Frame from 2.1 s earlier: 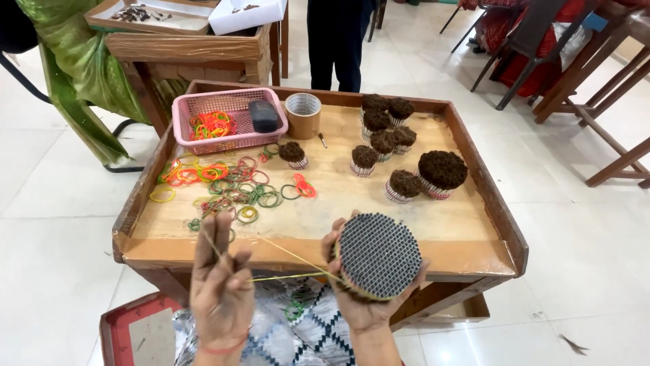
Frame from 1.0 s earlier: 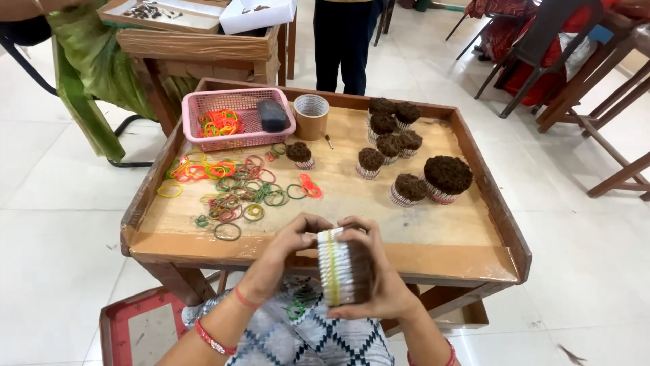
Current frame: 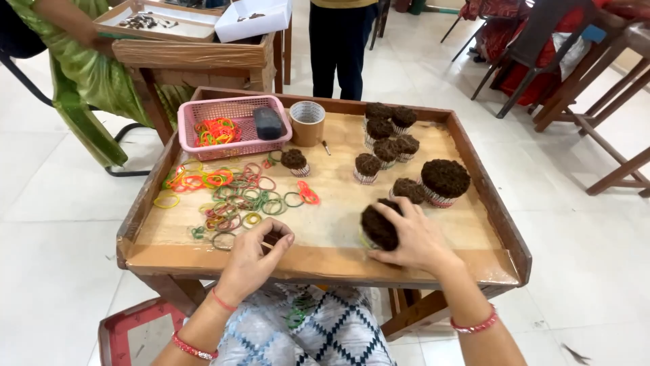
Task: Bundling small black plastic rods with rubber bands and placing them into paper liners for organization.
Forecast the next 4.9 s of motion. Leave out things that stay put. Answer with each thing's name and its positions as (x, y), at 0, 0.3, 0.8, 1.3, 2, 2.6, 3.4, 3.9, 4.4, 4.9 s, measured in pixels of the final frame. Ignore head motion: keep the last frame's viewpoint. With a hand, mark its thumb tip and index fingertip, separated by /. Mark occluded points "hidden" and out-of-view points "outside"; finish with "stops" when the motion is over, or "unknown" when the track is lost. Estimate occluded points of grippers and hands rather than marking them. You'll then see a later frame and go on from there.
large bristle bundle with yellow-green bands: (381, 226) (471, 215) stops
cluster of three brown bristle bundles: (387, 120) (387, 120) (387, 120) (373, 120) (329, 164) (338, 184) (336, 202) (337, 205) stops
small brown bristle bundle: (367, 168) (367, 168) (367, 168) (367, 168) (367, 168) (382, 191) (387, 179) stops
left hand: (289, 238)/(286, 238) (296, 224)/(294, 224) (307, 213)/(305, 209) (308, 223)/(307, 218) (300, 204)/(300, 199) (264, 196)/(261, 187) (312, 219)/(310, 173) (336, 241)/(311, 170) (325, 245)/(308, 172) (316, 242)/(308, 178)
right hand: (372, 257)/(378, 204) (437, 216)/(471, 177) (369, 133)/(404, 109) (352, 132)/(370, 104) (321, 182)/(320, 152) (377, 210)/(376, 174) (359, 194)/(365, 191) (345, 246)/(358, 172) (335, 251)/(359, 193) (330, 247)/(364, 192)

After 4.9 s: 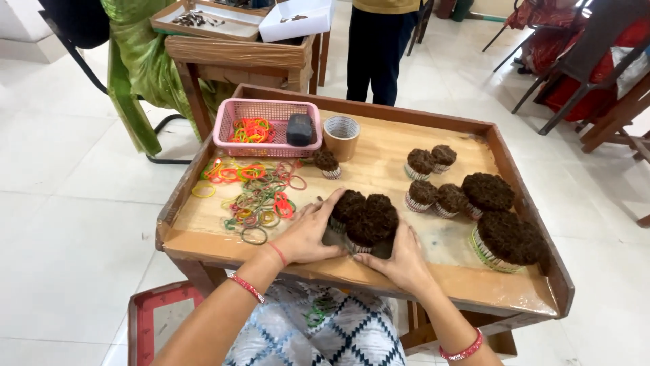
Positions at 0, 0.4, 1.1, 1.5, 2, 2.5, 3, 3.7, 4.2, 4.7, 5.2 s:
orange rubber band: hidden (241, 163) (270, 171) (260, 162) (246, 155) (291, 238) (365, 231) (356, 243) hidden hidden hidden
left hand: (343, 253)/(341, 187) (244, 163)/(246, 160) (272, 169)/(271, 162) (254, 159)/(254, 154) (235, 155)/(235, 148) (260, 224)/(260, 215) (305, 213)/(327, 186) (324, 205)/(332, 195) (342, 241)/(338, 186) (353, 252)/(352, 178) (361, 258)/(356, 182)
right hand: (357, 259)/(396, 207) (378, 246)/(408, 212) (318, 206)/(330, 182) (291, 196)/(290, 190) (286, 201)/(288, 193) (325, 247)/(321, 238) (400, 266)/(411, 197) (380, 248)/(383, 210) (384, 257)/(400, 201) (361, 256)/(389, 212) (368, 264)/(385, 194)

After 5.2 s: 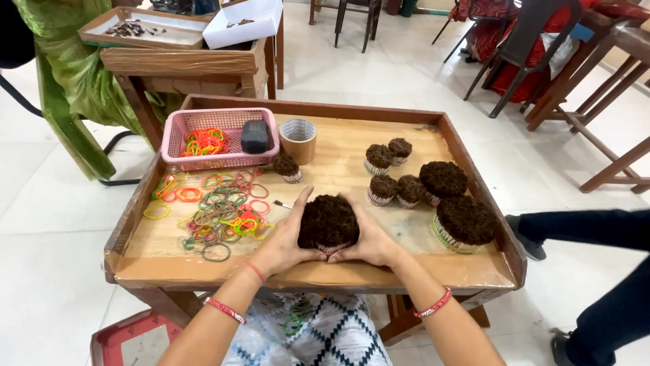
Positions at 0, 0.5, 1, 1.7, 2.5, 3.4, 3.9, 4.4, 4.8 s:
cluster of three brown bristle bundles: (328, 224) (328, 222) (325, 219) (342, 230) (348, 214) (335, 216) (347, 226) (346, 233) (348, 232)
left hand: (324, 258)/(309, 184) (324, 252)/(309, 180) (319, 249)/(305, 182) (331, 264)/(360, 243) (269, 233)/(275, 204) (319, 242)/(306, 180) (325, 250)/(356, 230) (330, 257)/(351, 237) (339, 256)/(361, 230)
right hand: (332, 264)/(341, 192) (330, 256)/(343, 189) (326, 254)/(342, 182) (354, 248)/(346, 216) (334, 233)/(381, 187) (327, 249)/(357, 184) (354, 245)/(346, 226) (352, 248)/(343, 236) (355, 250)/(348, 234)

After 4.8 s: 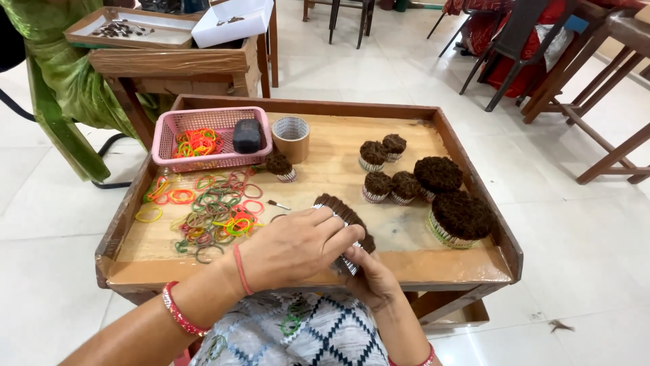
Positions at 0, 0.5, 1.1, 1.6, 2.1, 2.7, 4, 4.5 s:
cluster of three brown bristle bundles: (342, 231) (340, 233) (337, 209) (330, 214) (333, 213) (338, 226) (336, 210) (352, 213)
left hand: (333, 255)/(354, 229) (304, 266)/(307, 254) (293, 241)/(296, 201) (313, 240)/(303, 183) (319, 227)/(309, 178) (334, 254)/(356, 234) (300, 225)/(300, 199) (300, 234)/(301, 217)
right hand: (350, 249)/(344, 232) (365, 236)/(331, 225) (318, 237)/(372, 190) (327, 247)/(361, 170) (334, 235)/(349, 189) (353, 237)/(340, 229) (328, 234)/(367, 185) (343, 238)/(380, 185)

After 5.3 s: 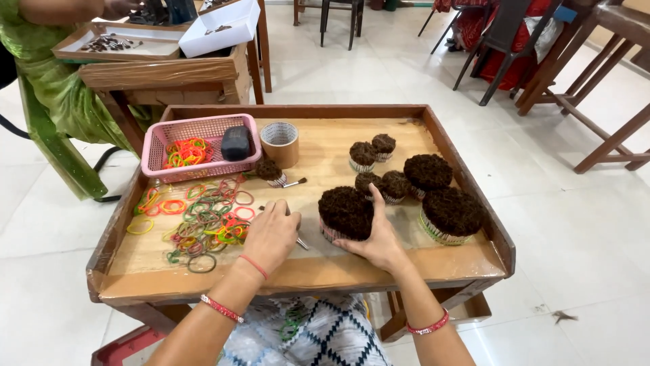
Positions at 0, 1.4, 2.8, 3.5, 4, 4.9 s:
cluster of three brown bristle bundles: (345, 215) (338, 215) (334, 217) (337, 217) (324, 220) (321, 227)
single brush tip with metal ferrule: (301, 242) (320, 225) hidden hidden hidden hidden
left hand: (292, 230)/(292, 226) (309, 236)/(322, 220) (303, 224)/(301, 219) (316, 240)/(319, 229) (287, 177)/(296, 173) (306, 214)/(294, 201)
right hand: (338, 242)/(376, 181) (331, 246)/(362, 182) (330, 248)/(361, 185) (332, 247)/(362, 184) (322, 253)/(370, 190) (313, 269)/(344, 206)

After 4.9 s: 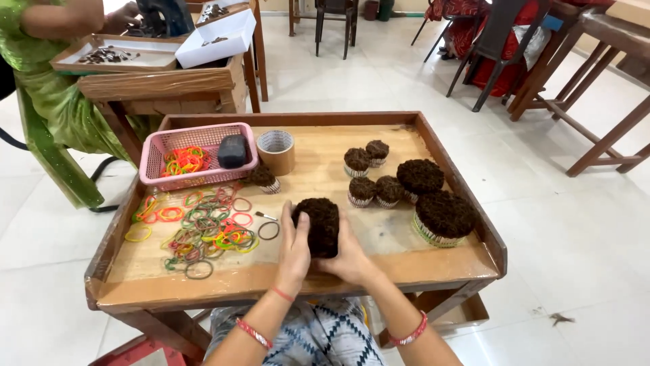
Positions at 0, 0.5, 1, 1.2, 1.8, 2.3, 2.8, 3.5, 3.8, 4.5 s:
cluster of three brown bristle bundles: (316, 227) (321, 237) (310, 219) (309, 224) (300, 227) (300, 227) (300, 227) (300, 227) (309, 227) (313, 236)
orange rubber band: hidden hidden hidden hidden (254, 201) (261, 204) (295, 216) (314, 229) (312, 252) (309, 260)
left hand: (301, 215)/(289, 202) (336, 219)/(332, 198) (314, 251)/(285, 187) (312, 255)/(290, 195) (247, 202)/(243, 191) (254, 192)/(257, 184) (282, 222)/(281, 201) (270, 227)/(284, 198) (278, 226)/(289, 213) (162, 211)/(164, 206)
right hand: (308, 269)/(338, 207) (316, 268)/(336, 210) (322, 254)/(340, 196) (323, 258)/(334, 206) (307, 232)/(317, 204) (298, 225)/(299, 209) (293, 221)/(298, 198) (352, 257)/(345, 199) (342, 254)/(336, 213) (339, 255)/(356, 221)

